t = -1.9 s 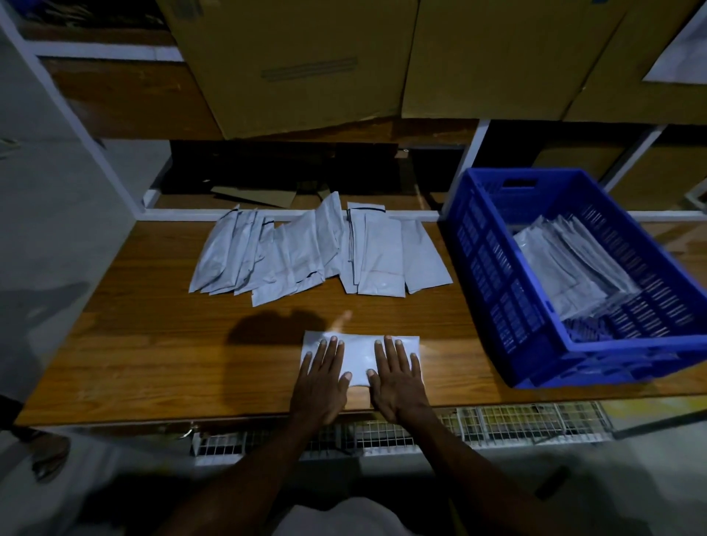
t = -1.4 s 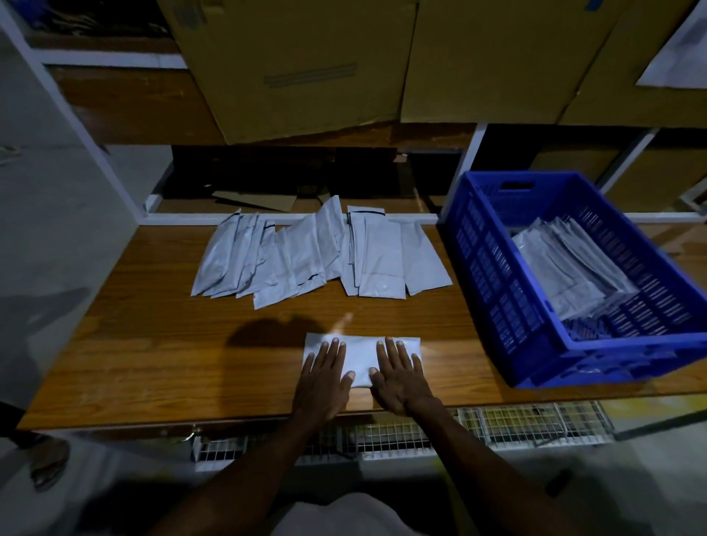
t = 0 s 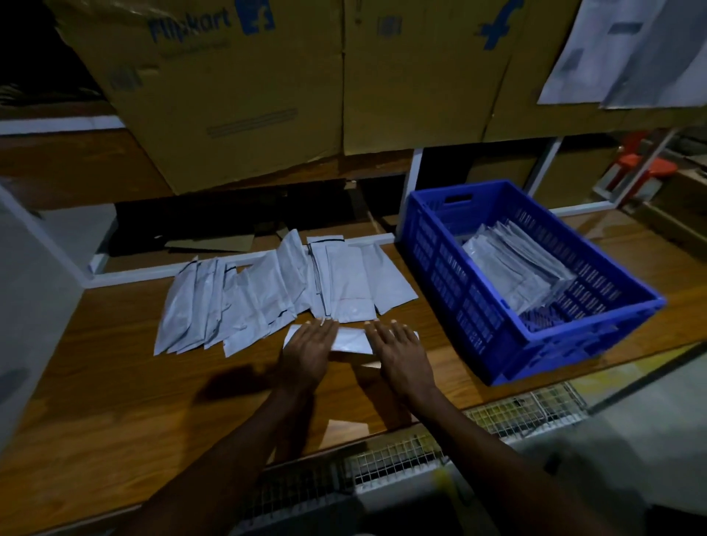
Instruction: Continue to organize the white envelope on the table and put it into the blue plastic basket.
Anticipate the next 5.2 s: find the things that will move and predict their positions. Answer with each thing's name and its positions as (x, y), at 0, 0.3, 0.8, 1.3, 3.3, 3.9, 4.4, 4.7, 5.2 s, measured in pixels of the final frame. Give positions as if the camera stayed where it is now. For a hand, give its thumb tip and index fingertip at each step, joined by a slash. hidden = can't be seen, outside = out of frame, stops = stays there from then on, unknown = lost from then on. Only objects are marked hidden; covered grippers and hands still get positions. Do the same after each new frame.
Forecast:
white envelope: (351, 339) (378, 298) (501, 252) (496, 272) (480, 279) (493, 266) (496, 265) (493, 263) (493, 252)
left hand: (319, 349)/(332, 327) (340, 316)/(361, 281) (477, 248)/(496, 233) (487, 250)/(490, 250) (463, 274)/(460, 277) (486, 266)/(479, 266) (487, 251)/(487, 254) (483, 253)/(481, 255) (492, 236)/(483, 236)
right hand: (389, 363)/(375, 329) (415, 316)/(406, 280) (556, 276)/(544, 260) (533, 285)/(532, 283) (492, 293)/(487, 296) (489, 270)/(491, 266) (498, 269)/(504, 265) (498, 268)/(499, 267) (512, 257)/(512, 252)

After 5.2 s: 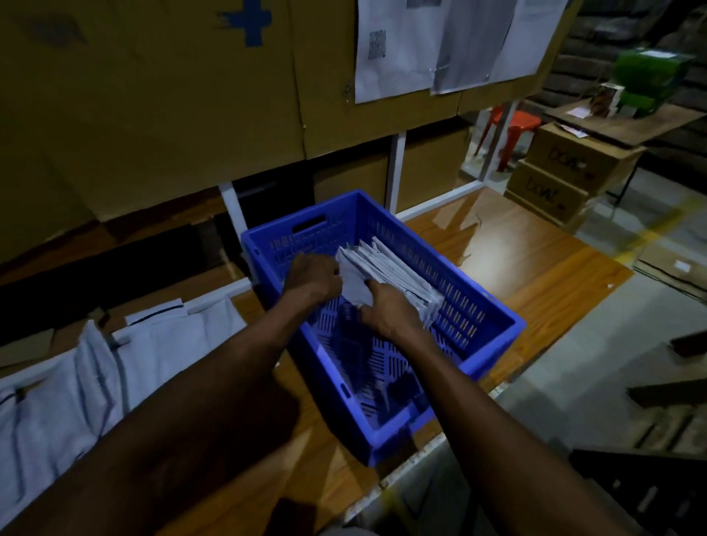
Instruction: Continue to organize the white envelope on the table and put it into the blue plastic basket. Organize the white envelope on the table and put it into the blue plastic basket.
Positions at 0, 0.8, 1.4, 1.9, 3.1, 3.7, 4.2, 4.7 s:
white envelope: (356, 285) (372, 300) stops
white envelope: (166, 348) (166, 348) (185, 360) (195, 354) (204, 514) (206, 525) stops
left hand: (340, 276)/(334, 276) (191, 485)/(175, 456) (180, 420)/(175, 400) (199, 399)/(169, 376) outside outside stops
right hand: (361, 306)/(366, 292) (195, 492)/(199, 439) (169, 411)/(182, 389) (180, 372)/(198, 347) outside/(187, 524) outside/(193, 516) outside/(195, 511) outside/(198, 509)

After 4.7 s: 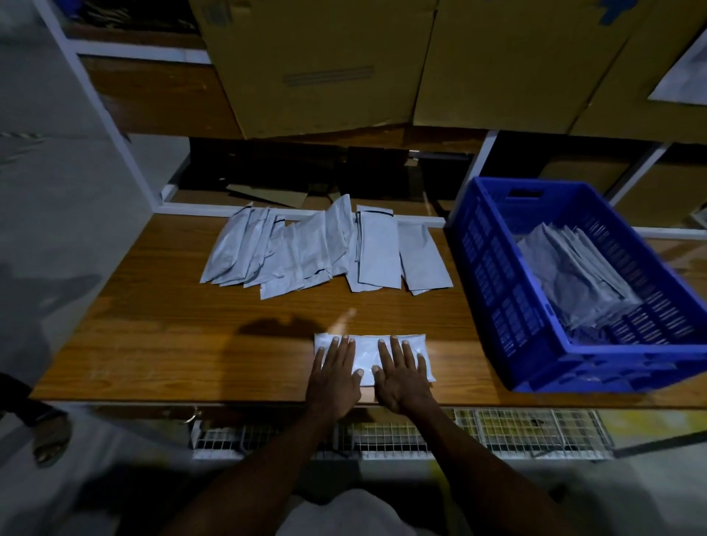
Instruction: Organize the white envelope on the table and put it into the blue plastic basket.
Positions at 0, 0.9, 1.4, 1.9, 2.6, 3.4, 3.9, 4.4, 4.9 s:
white envelope: (371, 359) (367, 360) (364, 346) (372, 360) (372, 359) (372, 359) (370, 358) (372, 340) (386, 292)
left hand: (360, 369)/(350, 338) (346, 351)/(350, 323) (338, 345)/(347, 333) (356, 371)/(348, 340) (356, 364)/(349, 336) (355, 365)/(348, 335) (346, 358)/(354, 323) (356, 333)/(359, 315) (354, 307)/(370, 275)
right hand: (377, 365)/(384, 340) (387, 356)/(381, 339) (384, 366)/(387, 350) (375, 367)/(386, 340) (379, 365)/(390, 340) (377, 365)/(389, 340) (392, 359)/(390, 334) (394, 352)/(396, 332) (408, 323)/(412, 284)

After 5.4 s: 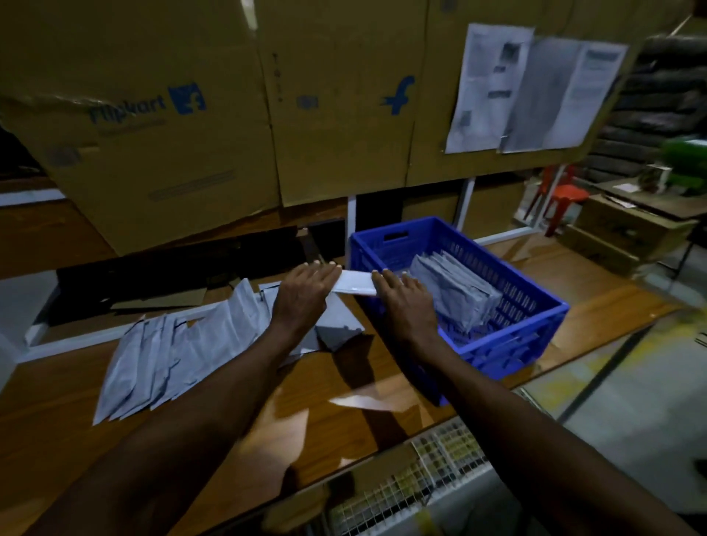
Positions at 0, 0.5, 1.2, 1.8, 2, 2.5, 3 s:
white envelope: (355, 283) (434, 260) (431, 289) stops
left hand: (313, 298)/(332, 271) (410, 262)/(424, 244) (414, 271)/(423, 270) (427, 271)/(426, 267) (431, 259)/(428, 260) (416, 274)/(423, 262) (434, 251)/(427, 241)
right hand: (382, 303)/(381, 279) (472, 283)/(466, 258) (456, 295)/(454, 290) (453, 300)/(457, 291) (452, 299)/(457, 289) (463, 293)/(462, 290) (457, 281)/(466, 278)

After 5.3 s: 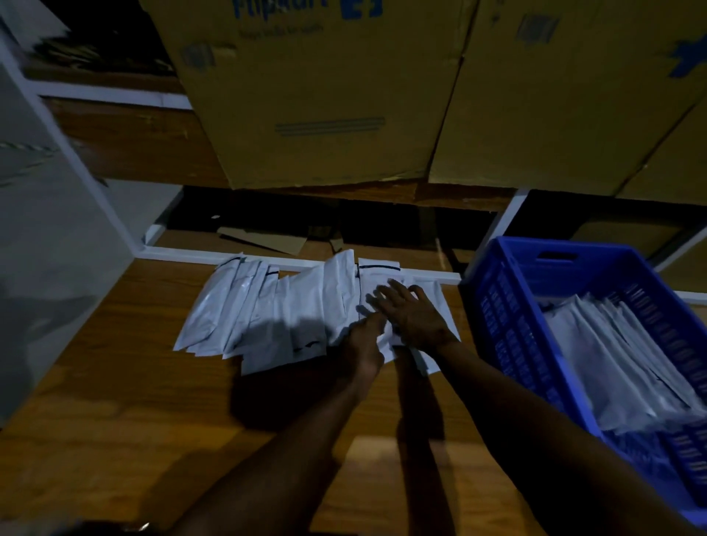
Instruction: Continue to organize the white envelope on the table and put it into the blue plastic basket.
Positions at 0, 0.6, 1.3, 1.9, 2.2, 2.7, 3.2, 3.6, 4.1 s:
white envelope: (382, 304) (363, 423) (346, 460) (348, 462) (348, 462) (347, 457) (345, 459) (348, 462) (355, 433)
left hand: (374, 342)/(379, 315) (340, 456)/(350, 411) (339, 492)/(327, 444) (333, 494)/(326, 442) (334, 485)/(325, 442) (326, 477)/(326, 429) (325, 484)/(325, 449) (320, 486)/(336, 428) (327, 455)/(336, 444)
right hand: (397, 340)/(376, 295) (388, 466)/(379, 427) (357, 494)/(364, 449) (352, 489)/(361, 447) (350, 489)/(362, 445) (363, 481)/(363, 437) (362, 486)/(362, 449) (364, 490)/(360, 438) (369, 478)/(376, 456)

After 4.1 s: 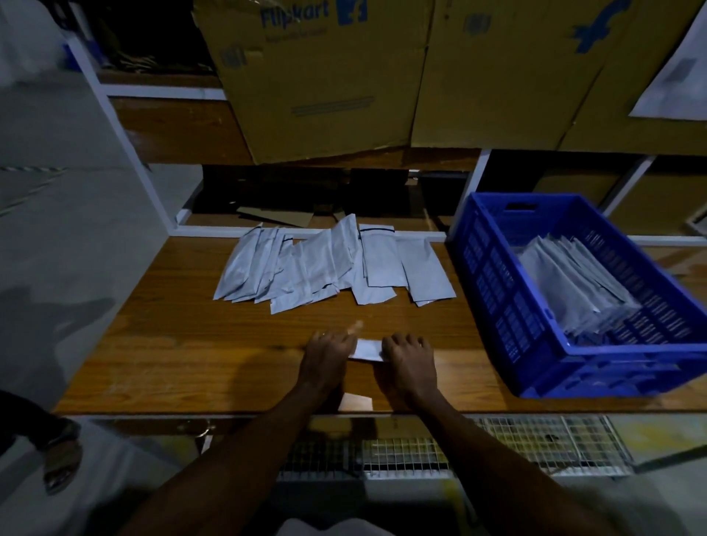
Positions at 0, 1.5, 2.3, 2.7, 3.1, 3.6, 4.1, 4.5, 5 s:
white envelope: (368, 350) (369, 368) (370, 368) (373, 327) (398, 300) (536, 253) (580, 272) (552, 278) (549, 283)
left hand: (349, 352)/(355, 343) (357, 377)/(349, 348) (350, 357)/(361, 328) (347, 331)/(363, 309) (366, 315)/(388, 278) (498, 258)/(528, 229) (544, 254)/(557, 258) (528, 254)/(536, 257) (527, 261)/(529, 259)
right hand: (382, 367)/(386, 351) (375, 374)/(385, 350) (388, 366)/(381, 345) (387, 352)/(389, 314) (416, 331)/(419, 291) (565, 278)/(564, 252) (611, 301)/(604, 293) (572, 298)/(571, 297) (573, 296)/(579, 293)

